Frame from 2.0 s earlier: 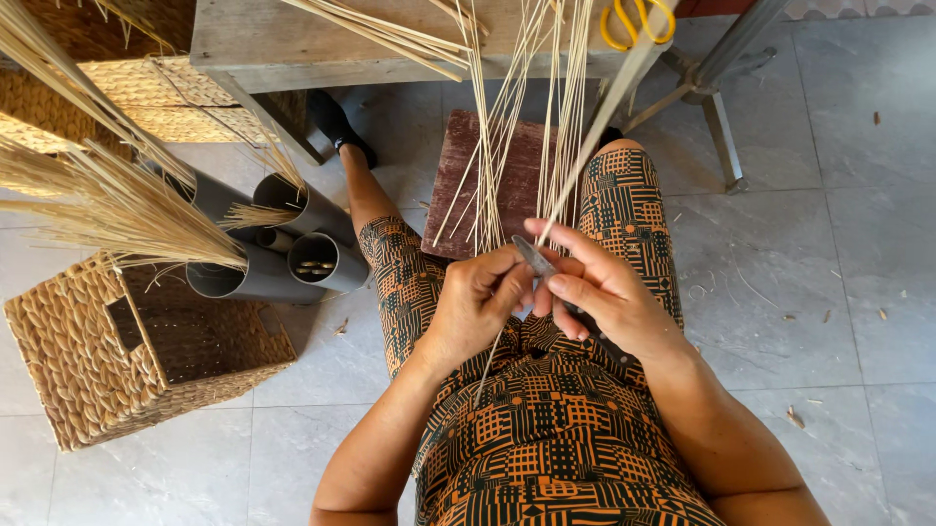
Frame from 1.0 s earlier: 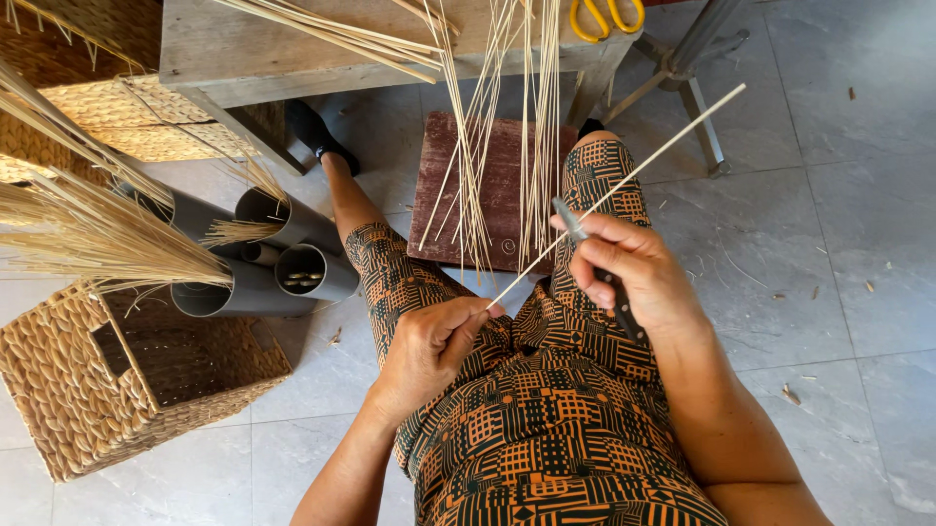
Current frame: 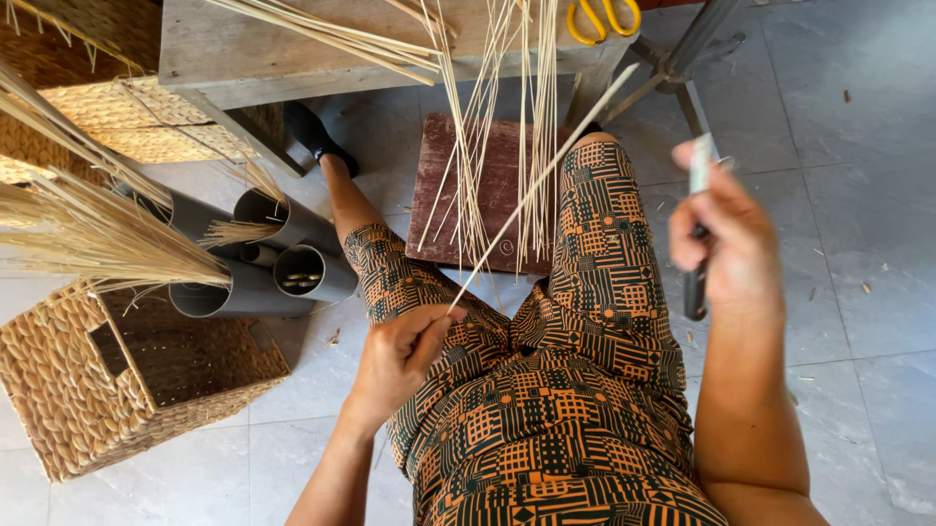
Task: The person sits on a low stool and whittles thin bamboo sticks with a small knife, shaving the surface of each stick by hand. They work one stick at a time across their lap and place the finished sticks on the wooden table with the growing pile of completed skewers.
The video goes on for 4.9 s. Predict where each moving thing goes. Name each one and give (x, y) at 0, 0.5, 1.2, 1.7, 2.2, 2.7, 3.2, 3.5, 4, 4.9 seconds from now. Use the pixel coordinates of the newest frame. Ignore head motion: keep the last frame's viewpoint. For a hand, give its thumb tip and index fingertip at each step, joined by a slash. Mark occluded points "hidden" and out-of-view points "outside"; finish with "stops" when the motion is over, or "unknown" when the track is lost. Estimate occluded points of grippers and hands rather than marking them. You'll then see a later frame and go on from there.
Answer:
small black-handled knife: (699, 228) (555, 296) (666, 235) (579, 302) (559, 312) (559, 305) (609, 276) (560, 294) (645, 237) (561, 235)
thin bamboo stick: (526, 197) (596, 185) (517, 187) (561, 205) (541, 203) (541, 183) (517, 181) (559, 206) (459, 217) hidden
left hand: (443, 323)/(456, 314) (488, 305)/(497, 289) (495, 301)/(506, 289) (509, 307)/(531, 320) (510, 302)/(530, 309) (502, 288)/(521, 299) (496, 282)/(515, 290) (507, 297)/(522, 311) (445, 298)/(460, 304) (515, 165)/(499, 147)
right hand: (706, 195)/(683, 155) (539, 281)/(511, 262) (660, 209)/(664, 163) (582, 287)/(521, 253) (558, 285)/(526, 236) (541, 288)/(527, 243) (610, 252)/(581, 206) (545, 274)/(522, 250) (654, 199)/(640, 176) (560, 214)/(544, 201)

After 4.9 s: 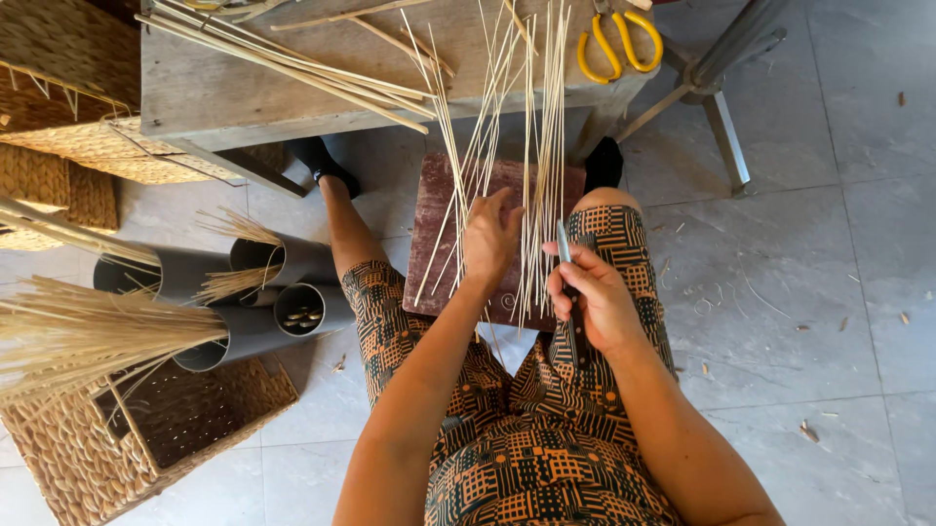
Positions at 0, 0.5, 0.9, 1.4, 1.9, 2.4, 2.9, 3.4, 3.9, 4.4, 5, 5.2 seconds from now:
small black-handled knife: (567, 289) (551, 303) (549, 301) (549, 303) (551, 303) (550, 306) (548, 308) (550, 312) (551, 310) (556, 309) (599, 310) (613, 317)
bunch of thin bamboo strips: (472, 175) (470, 177) (467, 168) (442, 172) (471, 163) (455, 167) stops
left hand: (520, 205)/(503, 184) (493, 199)/(442, 176) (479, 176)/(477, 187) (457, 182)/(457, 179) (479, 185)/(460, 155) (469, 200)/(434, 158) (413, 132)/(417, 134) (383, 92)/(389, 100) (390, 127)/(389, 126) (415, 167)/(413, 158) (414, 207)/(408, 200) (431, 209)/(425, 194)
right hand: (567, 267)/(550, 250) (538, 278)/(518, 266) (536, 280)/(517, 268) (535, 279)/(515, 268) (536, 280)/(518, 270) (534, 282)/(515, 272) (534, 286)/(514, 276) (535, 290)/(515, 283) (539, 288)/(517, 281) (544, 288)/(524, 278) (594, 290)/(574, 282) (612, 304)/(592, 298)

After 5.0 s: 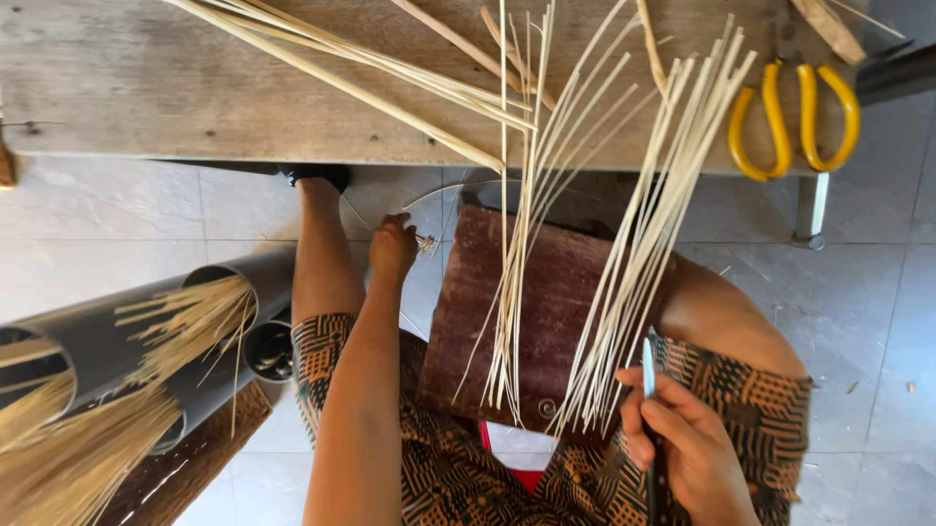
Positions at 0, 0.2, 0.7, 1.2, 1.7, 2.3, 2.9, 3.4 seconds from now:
small black-handled knife: (654, 431) (663, 431) (688, 454) (647, 431) (604, 417) (586, 524) (663, 516) (787, 503)
thin bamboo stick: hidden hidden hidden hidden (324, 297) (632, 436) (725, 476) (639, 496)
left hand: (421, 211)/(414, 199) (440, 209)/(434, 188) (444, 181)/(434, 169) (404, 198)/(405, 187) (340, 395)/(342, 371) outside outside outside
right hand: (652, 406)/(624, 377) (665, 417)/(638, 391) (687, 460)/(659, 425) (648, 398)/(621, 374) (594, 386)/(570, 353) (567, 519)/(541, 474) (663, 500)/(652, 454) (798, 481)/(804, 438)

